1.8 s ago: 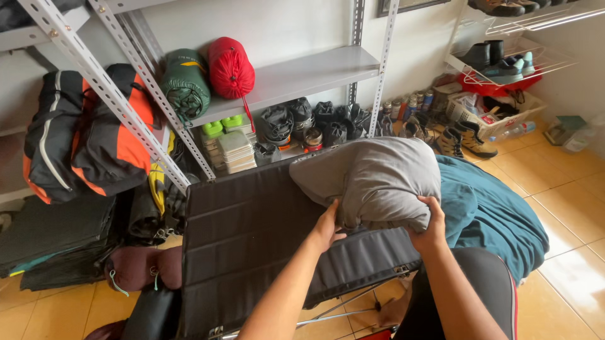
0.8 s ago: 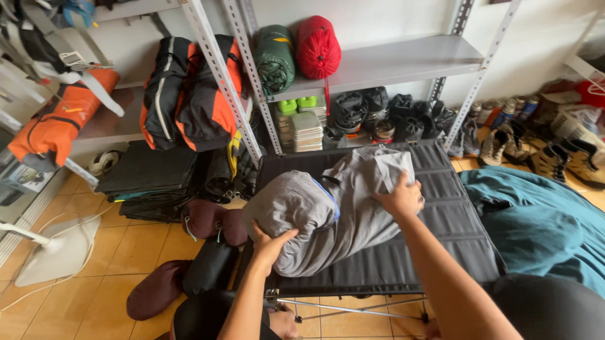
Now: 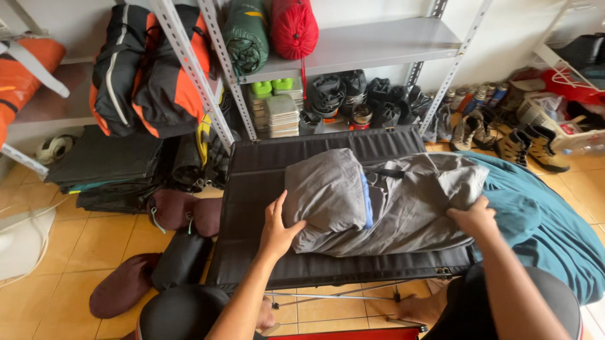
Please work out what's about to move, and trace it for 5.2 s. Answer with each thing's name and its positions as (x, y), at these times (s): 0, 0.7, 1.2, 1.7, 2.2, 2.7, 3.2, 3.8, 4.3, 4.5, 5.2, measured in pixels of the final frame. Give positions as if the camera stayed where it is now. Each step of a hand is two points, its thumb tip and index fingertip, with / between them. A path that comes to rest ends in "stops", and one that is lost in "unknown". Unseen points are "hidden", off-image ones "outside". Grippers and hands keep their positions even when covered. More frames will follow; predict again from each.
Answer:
grey sleeping bag with brown fleece lining: (378, 203) (365, 206) (349, 212) (367, 217) (368, 203) (372, 203) (370, 214) (368, 218) (357, 209) (356, 209) (351, 207)
left hand: (303, 223)/(285, 192) (261, 201)/(242, 189) (239, 231)/(227, 217) (247, 227)/(245, 206) (249, 218)/(232, 197) (264, 223)/(274, 217) (245, 241)/(262, 248) (289, 253)/(305, 242) (282, 248)/(307, 245) (294, 243)/(304, 242) (266, 241)/(261, 221)
right hand: (447, 210)/(482, 202) (276, 245)/(280, 204) (362, 252)/(356, 194) (399, 250)/(387, 228) (398, 225)/(392, 203) (356, 223)/(351, 193) (370, 264)/(363, 248) (353, 213)/(344, 187) (364, 132)/(365, 123) (357, 142)/(352, 127) (306, 145)/(314, 130)

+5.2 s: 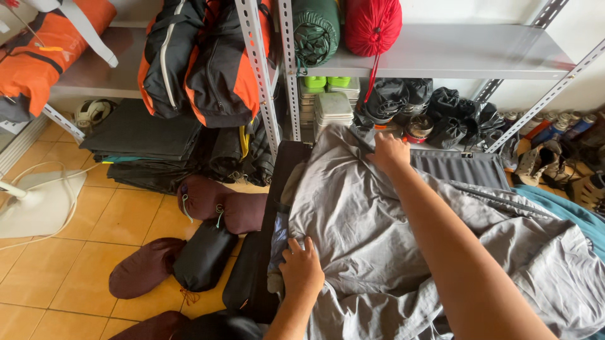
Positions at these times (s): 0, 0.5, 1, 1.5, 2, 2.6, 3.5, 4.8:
grey sleeping bag with brown fleece lining: (416, 244) (421, 250) (410, 254) (383, 249) (386, 238) (380, 245) (402, 250) (430, 251)
left hand: (311, 265)/(307, 240) (309, 265)/(306, 239) (281, 246)/(276, 214) (397, 313)/(406, 287) (397, 310)/(405, 284) (316, 251)/(280, 226) (312, 253)/(301, 230) (336, 290)/(345, 281)
right hand: (366, 158)/(379, 142) (419, 213)/(418, 164) (505, 228)/(509, 224) (457, 226)/(447, 223) (467, 192)/(476, 176) (486, 276)/(500, 267) (502, 263)/(512, 262) (477, 242)/(473, 238)

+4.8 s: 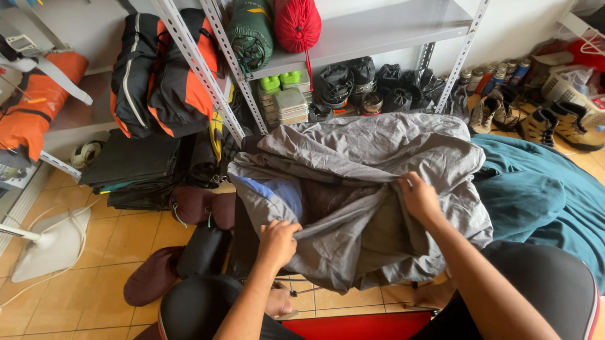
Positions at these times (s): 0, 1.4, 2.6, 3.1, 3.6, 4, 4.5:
grey sleeping bag with brown fleece lining: (364, 194) (361, 195) (350, 188) (338, 192) (330, 196) (318, 192) (333, 196)
left hand: (294, 240)/(300, 231) (267, 229)/(249, 223) (324, 188)/(326, 168) (286, 229)/(283, 188) (283, 181)/(294, 165) (336, 281)/(329, 223) (286, 218)/(298, 203)
right hand: (401, 179)/(400, 177) (487, 168)/(500, 171) (332, 219)/(330, 218) (372, 197)/(382, 178) (320, 236)/(320, 234) (336, 174)/(301, 136) (355, 195)/(355, 191)

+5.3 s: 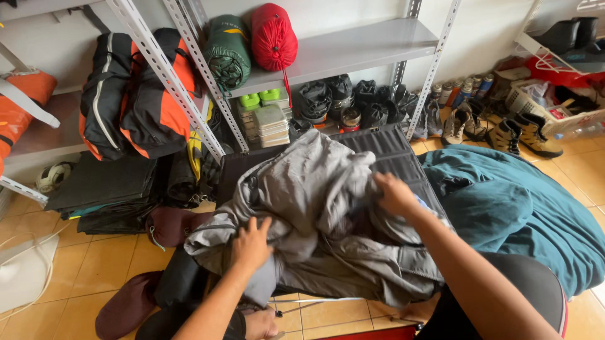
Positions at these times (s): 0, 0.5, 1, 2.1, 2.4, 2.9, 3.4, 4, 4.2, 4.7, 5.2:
grey sleeping bag with brown fleece lining: (317, 217) (329, 216) (320, 207) (319, 210) (318, 206) (321, 207) (314, 210) (317, 209) (323, 210) (321, 212) (327, 207)
left hand: (272, 250)/(270, 221) (277, 235)/(271, 196) (320, 225)/(301, 203) (405, 192)/(391, 178) (407, 207)/(410, 203) (432, 257)/(449, 258) (411, 228)/(386, 227) (400, 200)/(394, 190) (407, 214)/(400, 206) (391, 201)/(391, 200) (405, 164)/(403, 155)
right hand: (380, 201)/(374, 182) (409, 205)/(433, 179) (443, 194)/(444, 194) (437, 223)/(430, 220) (414, 246)/(406, 245) (404, 216)/(433, 204) (439, 194)/(436, 183) (460, 183)/(474, 184) (494, 166)/(488, 172) (444, 181)/(438, 178) (473, 180)/(472, 184)

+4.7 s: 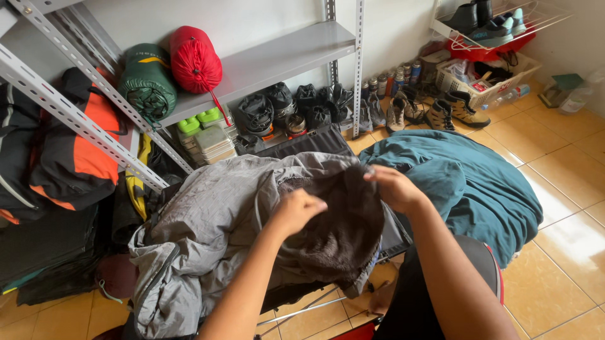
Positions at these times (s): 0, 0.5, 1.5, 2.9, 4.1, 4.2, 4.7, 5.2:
grey sleeping bag with brown fleece lining: (255, 231) (270, 222) (267, 225) (252, 226) stops
left hand: (322, 206)/(323, 204) (337, 166)/(335, 157) (340, 193)/(343, 194) (336, 178)/(332, 179) (298, 156)/(291, 157) (302, 164)/(297, 157) (343, 197)/(336, 193) (344, 175)/(340, 181)
right hand: (366, 177)/(360, 175) (400, 168)/(401, 172) (387, 151)/(377, 166) (380, 161)/(375, 178) (360, 189)/(354, 181) (358, 190)/(353, 182) (364, 195)/(361, 202) (358, 182)/(357, 177)

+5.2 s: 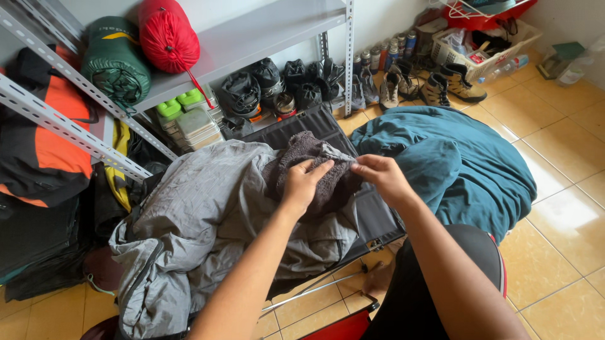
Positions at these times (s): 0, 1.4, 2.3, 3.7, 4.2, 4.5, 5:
grey sleeping bag with brown fleece lining: (236, 222) (241, 220) (243, 221) (243, 219) (242, 216) stops
left hand: (337, 160)/(332, 166) (353, 183)/(342, 169) (354, 181)/(338, 162) (316, 191)/(316, 172) (253, 201)/(258, 193) (245, 208)/(241, 194) (302, 231)/(293, 213)
right hand: (352, 167)/(351, 161) (351, 156)/(348, 169) (351, 155)/(348, 167) (337, 203)/(332, 177) (386, 152)/(396, 142) (340, 173)/(341, 151) (345, 204)/(347, 191)

